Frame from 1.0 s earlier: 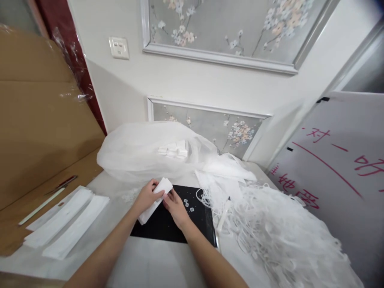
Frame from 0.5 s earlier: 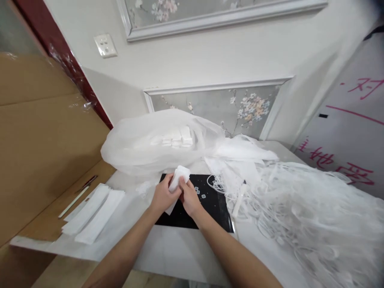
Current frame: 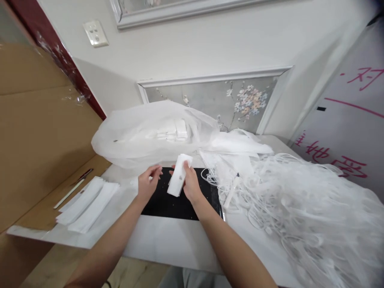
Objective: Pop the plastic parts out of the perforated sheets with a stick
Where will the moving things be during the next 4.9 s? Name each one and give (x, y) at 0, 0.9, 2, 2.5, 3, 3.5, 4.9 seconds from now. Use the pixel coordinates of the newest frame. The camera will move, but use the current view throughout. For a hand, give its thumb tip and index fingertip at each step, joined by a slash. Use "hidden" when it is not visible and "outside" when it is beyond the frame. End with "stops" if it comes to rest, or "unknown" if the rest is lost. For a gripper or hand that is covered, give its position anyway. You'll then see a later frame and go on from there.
stack of white plastic strips: (179, 175) (179, 169) (170, 171) (175, 174) (176, 174) (175, 176) (171, 200)
left hand: (160, 169)/(161, 167) (173, 178)/(167, 161) (159, 167)/(156, 159) (165, 180)/(166, 169) (170, 182)/(169, 163) (173, 183)/(173, 166) (168, 177)/(169, 167)
right hand: (186, 160)/(179, 161) (178, 164)/(176, 161) (180, 173)/(180, 167) (182, 178)/(183, 171) (180, 181)/(184, 167) (176, 184)/(181, 162) (164, 192)/(165, 192)

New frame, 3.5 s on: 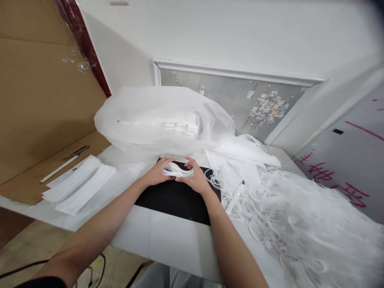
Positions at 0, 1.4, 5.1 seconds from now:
stack of white plastic strips: (178, 170) (176, 198) (194, 122)
left hand: (174, 177)/(177, 159) (176, 172)/(177, 161) (196, 126)/(194, 116)
right hand: (179, 179)/(187, 158) (171, 189)/(170, 187) (199, 109)/(195, 113)

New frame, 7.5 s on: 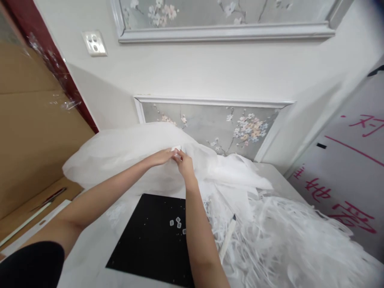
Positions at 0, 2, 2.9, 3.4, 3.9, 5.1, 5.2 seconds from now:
stack of white plastic strips: (44, 245) (44, 245) (44, 245) (44, 245) (44, 245) (79, 241) (85, 239)
large translucent plastic bag: (137, 154) hidden (148, 158) (133, 164) stops
right hand: (173, 156)/(175, 149) (196, 158)/(197, 152) (170, 157)/(170, 149) (158, 169)/(158, 156) (42, 280)/(43, 255) (93, 214)/(97, 214) (98, 208)/(104, 204)

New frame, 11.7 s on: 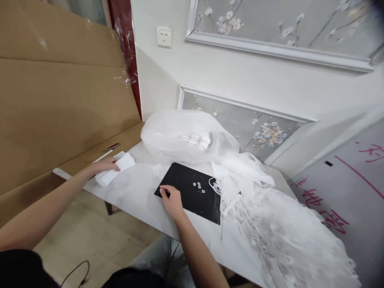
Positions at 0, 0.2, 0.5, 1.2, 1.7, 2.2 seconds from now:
stack of white plastic strips: hidden (127, 167) (158, 171) (182, 201) (185, 203) (186, 205)
stack of white plastic strips: hidden (126, 169) (157, 174) (182, 203) (185, 206) (186, 208)
right hand: (162, 190)/(159, 188) (154, 192)/(158, 182) (160, 189)/(165, 178) (190, 215)/(193, 199) (194, 216)/(197, 205) (190, 217)/(199, 209)

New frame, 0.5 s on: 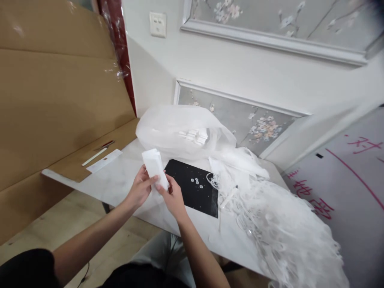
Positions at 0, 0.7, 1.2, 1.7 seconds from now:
stack of white plastic strips: (155, 169) (181, 197) (184, 199) (185, 201)
stack of white plastic strips: (155, 171) (181, 199) (184, 201) (185, 203)
left hand: (158, 176)/(154, 163) (168, 198)/(174, 179) (173, 199)/(180, 184) (176, 199)/(182, 182)
right hand: (159, 187)/(163, 175) (189, 210)/(192, 195) (193, 211)/(196, 200) (189, 212)/(198, 203)

